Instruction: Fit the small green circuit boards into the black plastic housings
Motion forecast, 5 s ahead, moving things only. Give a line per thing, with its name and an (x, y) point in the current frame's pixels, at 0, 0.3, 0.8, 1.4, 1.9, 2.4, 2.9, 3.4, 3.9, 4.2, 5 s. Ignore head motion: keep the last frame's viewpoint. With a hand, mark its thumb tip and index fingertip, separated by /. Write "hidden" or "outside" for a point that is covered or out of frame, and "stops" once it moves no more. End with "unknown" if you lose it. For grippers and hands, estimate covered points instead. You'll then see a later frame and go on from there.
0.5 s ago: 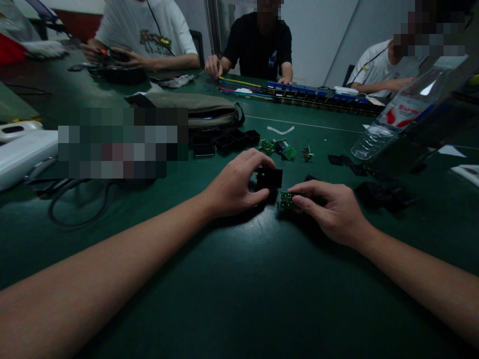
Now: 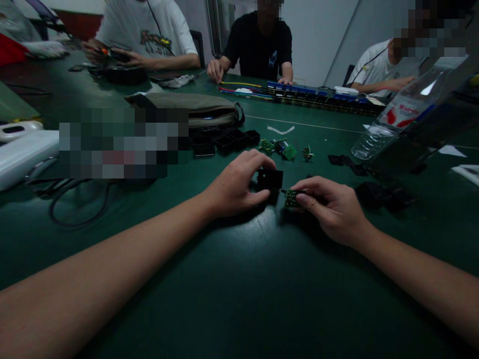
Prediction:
small green circuit board: (292, 199) (289, 199) (286, 199) (283, 202) (283, 199) (281, 198) (282, 204) stops
left hand: (267, 189)/(273, 174) (266, 191)/(275, 176) (272, 196)/(278, 180) (268, 198)/(273, 179) (269, 197)/(269, 181) (268, 198)/(265, 183) (267, 201)/(263, 186) (268, 199)/(262, 186) (268, 197)/(266, 178) stops
right hand: (295, 198)/(289, 193) (293, 199)/(287, 194) (291, 199)/(287, 195) (289, 203)/(285, 200) (288, 204)/(286, 198) (287, 204)/(285, 197) (290, 204)/(289, 203) (290, 207)/(290, 207) (289, 207)/(289, 204) (285, 209)/(288, 204) (283, 211)/(279, 203)

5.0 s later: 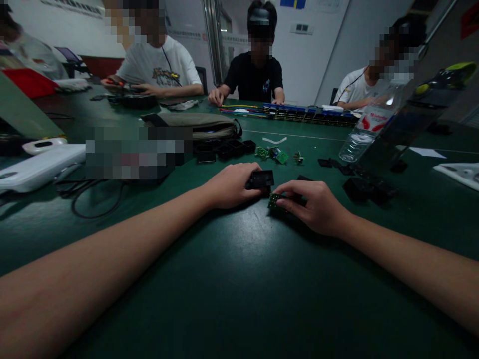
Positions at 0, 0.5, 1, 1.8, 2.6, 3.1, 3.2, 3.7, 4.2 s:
right hand: (277, 203)/(273, 198) (277, 201)/(267, 188) (278, 201)/(265, 193) (277, 205)/(271, 195) (278, 204)/(273, 195) (278, 204)/(272, 193) (278, 203)/(272, 193) (278, 203)/(271, 190) (278, 202)/(270, 189)

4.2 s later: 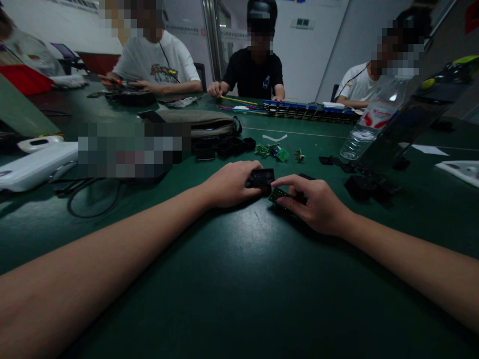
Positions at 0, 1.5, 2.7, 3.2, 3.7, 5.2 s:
right hand: (279, 201)/(270, 188) (279, 202)/(269, 194) (278, 204)/(282, 206) (276, 208)/(269, 201) (279, 205)/(270, 204) (278, 212)/(267, 199)

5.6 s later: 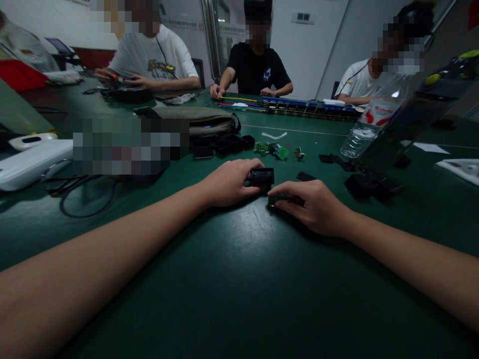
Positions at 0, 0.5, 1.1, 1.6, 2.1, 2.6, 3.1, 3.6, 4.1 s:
small green circuit board: (275, 200) (274, 197) (277, 190) (276, 196) stops
right hand: (278, 204)/(268, 198) (278, 201)/(270, 193) (281, 193)/(270, 180) (281, 194)/(267, 187) (282, 190)/(268, 189) (276, 206)/(269, 189) (277, 204)/(269, 190) (276, 204)/(271, 191) (277, 202)/(267, 189)

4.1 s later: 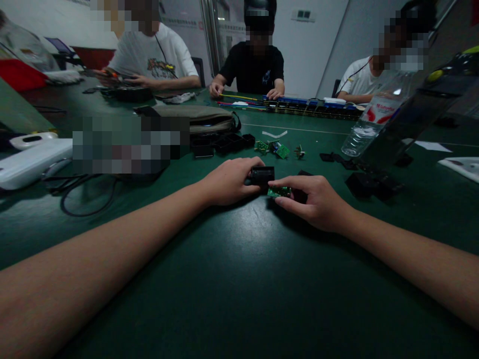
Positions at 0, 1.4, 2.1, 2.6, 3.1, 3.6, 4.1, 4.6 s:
small green circuit board: (278, 192) (270, 195) (270, 194) (269, 194) (271, 194) (271, 200) (276, 199) (277, 200)
right hand: (277, 200)/(267, 188) (274, 200)/(260, 187) (275, 198)/(260, 187) (273, 200)/(261, 187) (275, 201)/(262, 185) (277, 200)/(272, 197) (275, 206)/(285, 204) (274, 205)/(287, 206)

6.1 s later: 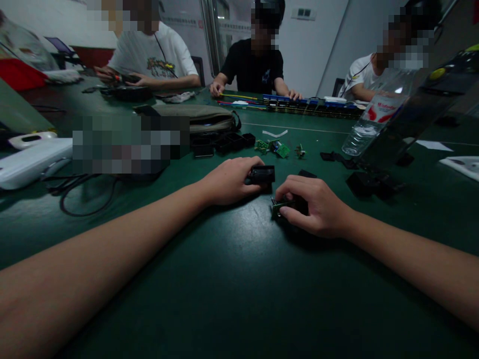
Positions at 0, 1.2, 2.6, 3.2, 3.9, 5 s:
right hand: (281, 210)/(279, 205) (276, 209)/(274, 202) (276, 213)/(274, 198) (278, 212)/(272, 201) (278, 211)/(274, 202) (277, 211)/(272, 197)

